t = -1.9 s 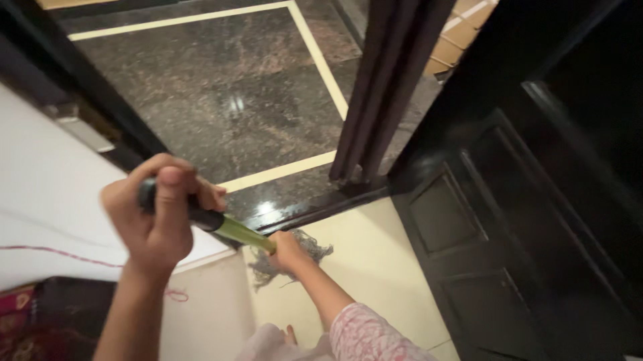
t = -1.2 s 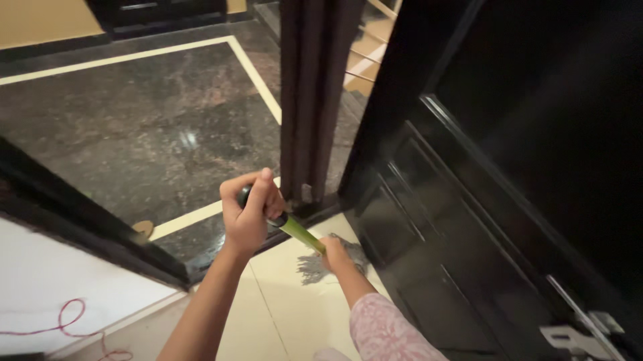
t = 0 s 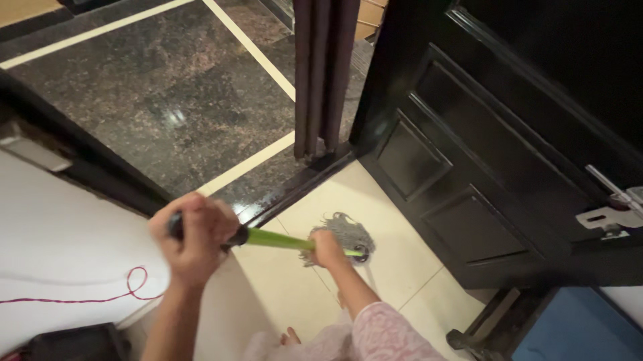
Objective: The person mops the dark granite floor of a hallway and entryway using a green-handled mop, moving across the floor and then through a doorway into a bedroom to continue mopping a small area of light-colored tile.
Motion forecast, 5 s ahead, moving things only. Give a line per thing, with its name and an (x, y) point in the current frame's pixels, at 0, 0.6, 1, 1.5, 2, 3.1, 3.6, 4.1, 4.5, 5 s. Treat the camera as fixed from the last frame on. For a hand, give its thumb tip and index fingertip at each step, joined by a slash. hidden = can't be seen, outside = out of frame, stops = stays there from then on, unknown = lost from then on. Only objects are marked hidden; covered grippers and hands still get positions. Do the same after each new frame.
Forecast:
green-handled mop with gray string head: (287, 243) (358, 156) (356, 100) (383, 122) (367, 116) (169, 231) (280, 227) (423, 242) (391, 275) (272, 306)
left hand: (194, 206)/(211, 210) (367, 61)/(370, 88) outside/(379, 10) outside/(414, 2) outside (92, 108)/(109, 157) (280, 142)/(277, 171) (495, 200)/(474, 229) (468, 248)/(439, 284) (310, 280)/(299, 305)
right hand: (309, 253)/(310, 248) (353, 177)/(353, 180) (346, 140)/(343, 139) (365, 167)/(371, 167) (355, 150)/(359, 150) (197, 257)/(197, 257) (286, 244)/(283, 243) (406, 247)/(407, 246) (374, 275)/(378, 275) (270, 297)/(270, 297)

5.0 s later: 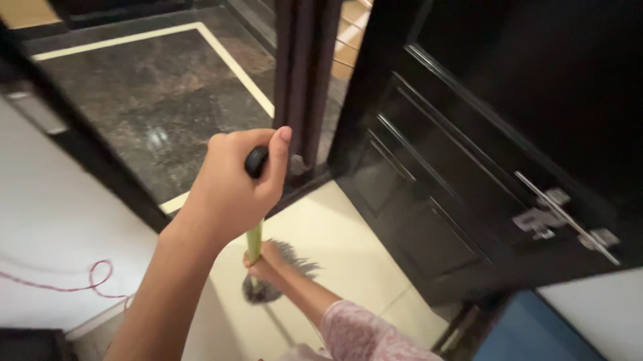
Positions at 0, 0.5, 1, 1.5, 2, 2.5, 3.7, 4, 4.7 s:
green-handled mop with gray string head: (254, 242) (165, 291) (317, 272) (337, 263) (115, 309) outside outside outside outside
left hand: (291, 135)/(281, 168) (16, 204)/(57, 238) (249, 211)/(259, 229) (306, 181)/(307, 211) outside unknown
right hand: (250, 266)/(250, 265) (194, 309)/(197, 307) (332, 294)/(328, 291) (349, 287)/(347, 289) (164, 314)/(163, 311) outside outside outside outside

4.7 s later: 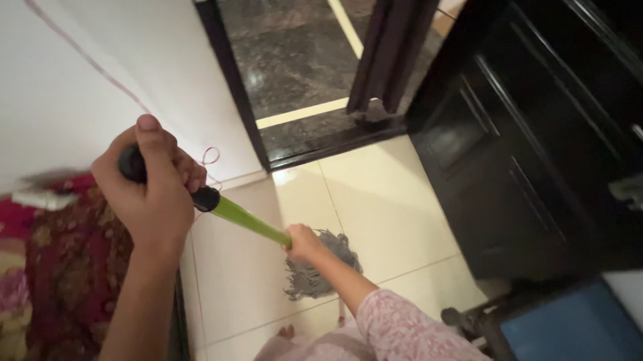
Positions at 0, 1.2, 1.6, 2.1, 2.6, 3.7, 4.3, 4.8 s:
green-handled mop with gray string head: (263, 229) (365, 175) (384, 178) (454, 155) (499, 168) (368, 287) (487, 349) outside
left hand: (147, 114)/(170, 168) (395, 25)/(382, 66) (422, 28)/(410, 67) (538, 94)/(514, 117) (597, 84)/(562, 112) (515, 245)/(486, 272) outside outside
right hand: (289, 247)/(286, 247) (357, 220)/(356, 222) (372, 221)/(369, 222) (425, 166)/(423, 166) (468, 191)/(466, 189) (339, 294)/(337, 290) (456, 315)/(455, 312) (412, 345)/(413, 348)

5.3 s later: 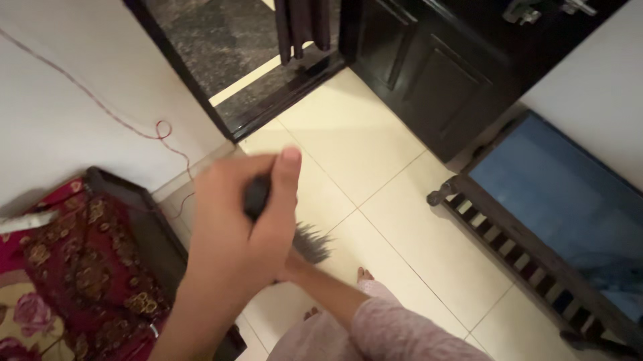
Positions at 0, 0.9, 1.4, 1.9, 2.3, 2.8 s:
green-handled mop with gray string head: (273, 221) (347, 173) (382, 154) (265, 218) (142, 305) (260, 239)
left hand: (294, 154)/(279, 205) (347, 136)/(345, 150) (384, 88)/(389, 91) (235, 120)/(249, 137) outside (140, 197)/(158, 217)
right hand: (261, 266)/(257, 258) (345, 183)/(337, 177) (382, 174)/(376, 171) (272, 238)/(273, 236) (200, 301)/(197, 299) (293, 246)/(292, 244)

